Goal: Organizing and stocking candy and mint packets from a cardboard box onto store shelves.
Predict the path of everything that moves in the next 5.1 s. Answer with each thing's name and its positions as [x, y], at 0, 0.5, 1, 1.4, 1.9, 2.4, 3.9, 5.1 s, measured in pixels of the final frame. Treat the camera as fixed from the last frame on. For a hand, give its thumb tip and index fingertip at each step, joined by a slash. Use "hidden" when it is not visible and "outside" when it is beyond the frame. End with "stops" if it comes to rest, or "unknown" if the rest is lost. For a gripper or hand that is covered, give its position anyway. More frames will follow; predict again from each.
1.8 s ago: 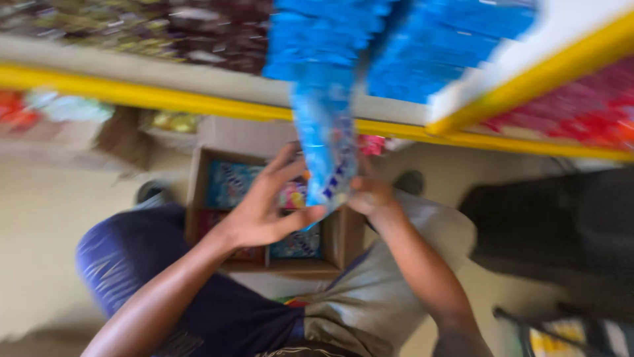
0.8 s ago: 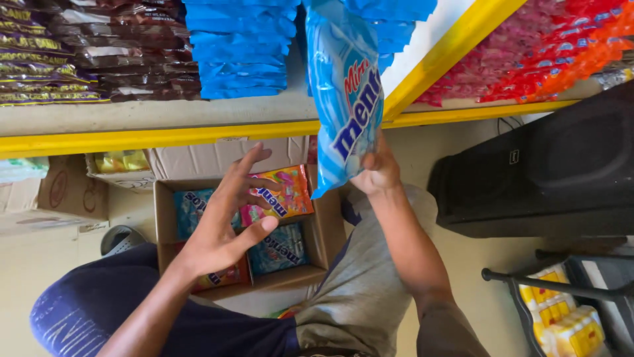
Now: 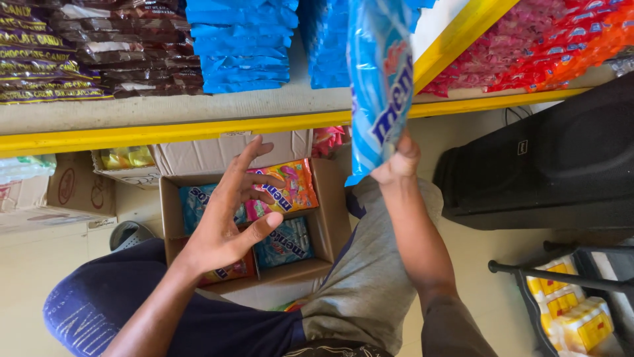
blue Mini Mentos packet: [381, 89] [479, 92] [448, 110] [436, 111] [337, 159] [278, 166] outside outside
left hand: [278, 217]/[257, 137] [280, 213]/[256, 129] [280, 212]/[255, 127] [279, 207]/[252, 125] [285, 196]/[290, 161] [257, 185]/[261, 156] outside outside
right hand: [403, 144]/[372, 101] [472, 167]/[469, 115] [482, 146]/[467, 121] [470, 142]/[462, 123] [374, 187]/[361, 143] [313, 178]/[320, 129] [396, 30]/[391, 21] [334, 85]/[315, 54]

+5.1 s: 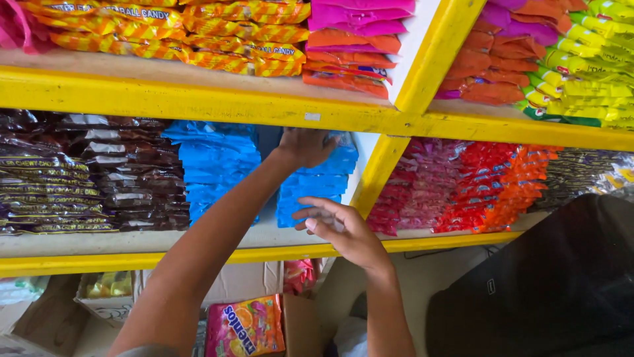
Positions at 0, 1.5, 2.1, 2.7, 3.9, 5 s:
blue Mini Mentos packet: outside outside outside outside [245, 311] [246, 269]
left hand: [338, 141]/[332, 118] [223, 309]/[217, 293] [220, 328]/[210, 311] [220, 330]/[211, 312] [235, 320]/[224, 311] [210, 253]/[263, 261]
right hand: [309, 223]/[299, 203] [277, 325]/[272, 310] outside outside/[250, 352] [272, 326]/[269, 319] [277, 260]/[283, 240]

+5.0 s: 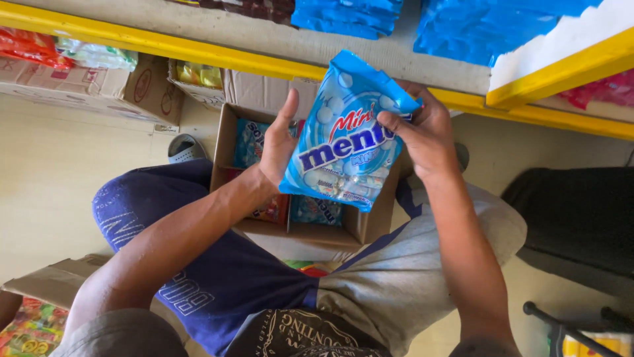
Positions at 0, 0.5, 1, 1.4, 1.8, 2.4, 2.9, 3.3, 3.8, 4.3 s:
blue Mini Mentos packet: [349, 134] [340, 119] [343, 119] [345, 116] [344, 116] [342, 112] [343, 105] [340, 105] [344, 102] [344, 110]
left hand: [286, 90]/[357, 114] [281, 87]/[345, 108] [287, 97]/[336, 107] [329, 108]/[352, 116] [339, 121]/[341, 118] [328, 115]/[330, 118] [329, 129]/[330, 115] [327, 124]/[328, 108] [329, 125]/[328, 110] [337, 126]/[332, 113]
right hand: [379, 119]/[389, 87] [386, 113]/[370, 102] [384, 119]/[371, 106] [377, 114]/[368, 102] [371, 119]/[365, 106] [365, 132]/[357, 116] [364, 134]/[355, 117] [360, 141]/[350, 122] [360, 136]/[352, 123] [363, 126]/[353, 117]

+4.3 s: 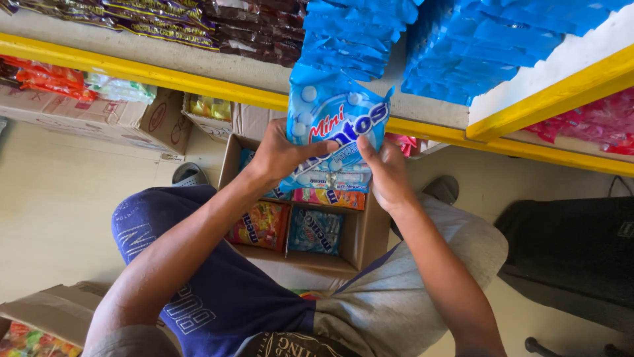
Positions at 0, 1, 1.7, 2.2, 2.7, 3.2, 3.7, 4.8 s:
blue Mini Mentos packet: [337, 131] [342, 146] [339, 149] [335, 133] [337, 141] [361, 119] [454, 57] outside
left hand: [333, 148]/[329, 137] [336, 156]/[333, 142] [333, 154]/[330, 147] [311, 128]/[324, 131] [316, 161]/[319, 138] [330, 151]/[331, 114] [404, 78]/[406, 29] outside
right hand: [357, 148]/[349, 140] [357, 150]/[355, 144] [386, 139]/[373, 148] [356, 168]/[352, 145] [356, 165]/[351, 145] [374, 145]/[377, 124] [458, 107]/[472, 58] [461, 54]/[504, 1]

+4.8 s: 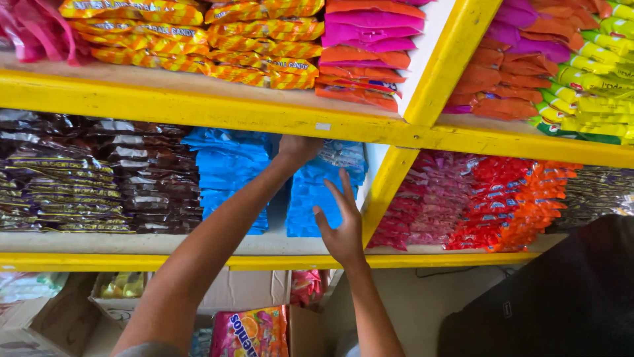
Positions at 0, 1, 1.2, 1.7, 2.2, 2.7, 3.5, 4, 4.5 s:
left hand: [322, 128]/[321, 111] [333, 143]/[335, 125] [327, 140]/[330, 126] [276, 251]/[288, 218] [229, 308]/[238, 276] [229, 310]/[234, 280] [224, 325]/[226, 300] [218, 331]/[214, 310] [219, 337]/[210, 319]
right hand: [318, 207]/[329, 179] [301, 216]/[317, 179] [303, 223]/[317, 186] [309, 228]/[319, 195] [306, 236]/[311, 209] [336, 215]/[341, 185] [325, 230]/[328, 231] [294, 294]/[290, 283] [272, 335]/[272, 318]

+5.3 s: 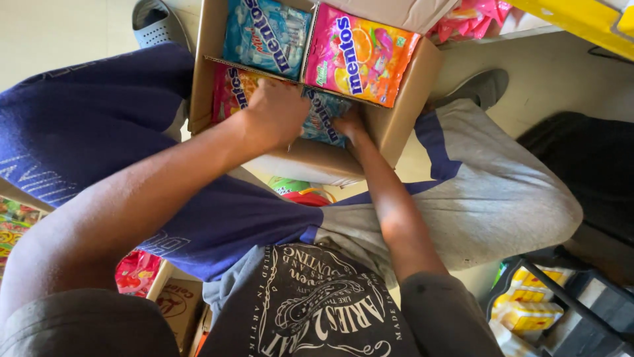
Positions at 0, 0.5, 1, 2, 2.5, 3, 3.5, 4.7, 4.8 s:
blue Mini Mentos packet: [325, 118] [325, 121] [318, 135] [351, 92] [371, 66] [372, 89] [399, 86] [455, 106] [461, 111]
left hand: [296, 135]/[294, 106] [294, 141]/[293, 117] [303, 163]/[299, 143] [342, 109]/[320, 99] [358, 83]/outside [347, 103]/[356, 68] [353, 101]/[374, 55] [395, 112]/[412, 67] [402, 119]/[417, 73]
right hand: [330, 119]/[351, 96] [329, 125]/[337, 113] [317, 130]/[317, 123] [377, 123]/[386, 75] [394, 91]/[387, 86] [388, 114]/[390, 67] [395, 126]/[385, 90] [427, 135]/[440, 91] [435, 133]/[450, 89]

